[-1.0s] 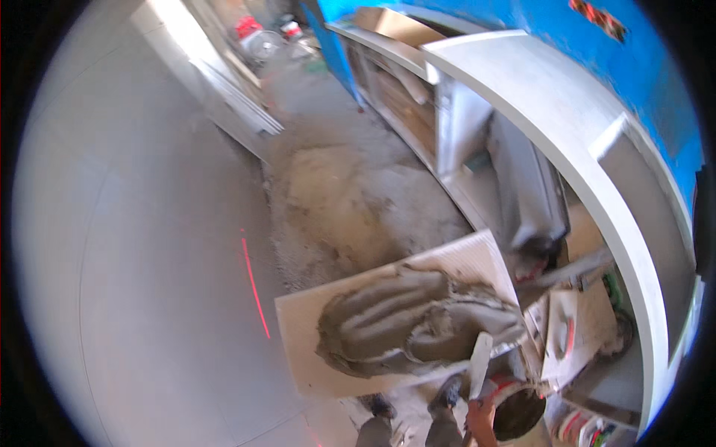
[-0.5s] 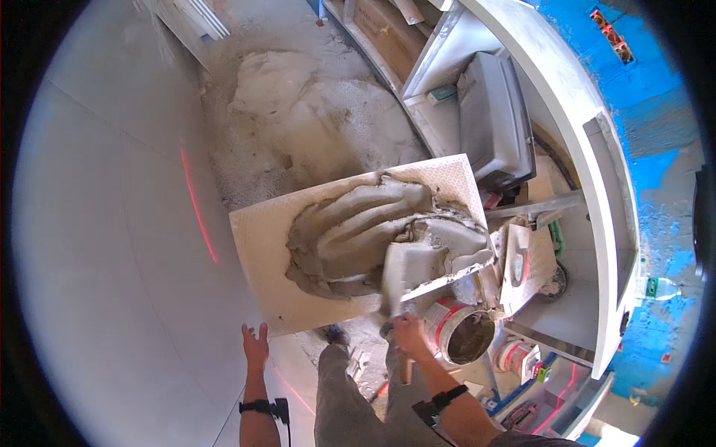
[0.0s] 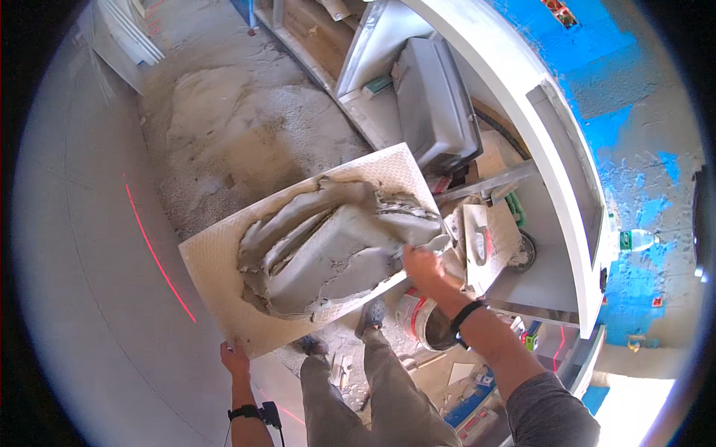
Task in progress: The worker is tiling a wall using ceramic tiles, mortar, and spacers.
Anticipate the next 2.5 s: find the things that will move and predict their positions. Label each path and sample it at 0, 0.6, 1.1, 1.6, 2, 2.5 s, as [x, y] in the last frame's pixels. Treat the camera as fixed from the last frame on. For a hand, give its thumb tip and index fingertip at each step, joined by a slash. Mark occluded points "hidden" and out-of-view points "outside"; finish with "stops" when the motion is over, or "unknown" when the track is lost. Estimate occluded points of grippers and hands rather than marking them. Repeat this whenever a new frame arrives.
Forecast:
metal trowel with wooden handle: [389, 239] [349, 236] [420, 204] [398, 241] [383, 217] [329, 257]
left hand: [239, 342]/[229, 341] [222, 347]/[214, 346] [233, 337]/[226, 339] [246, 337]/[234, 342] stops
right hand: [407, 259]/[409, 252] [385, 253]/[388, 253] [437, 228]/[440, 228] [391, 273]/[394, 272] [414, 233]/[416, 231] [342, 287]/[346, 281]

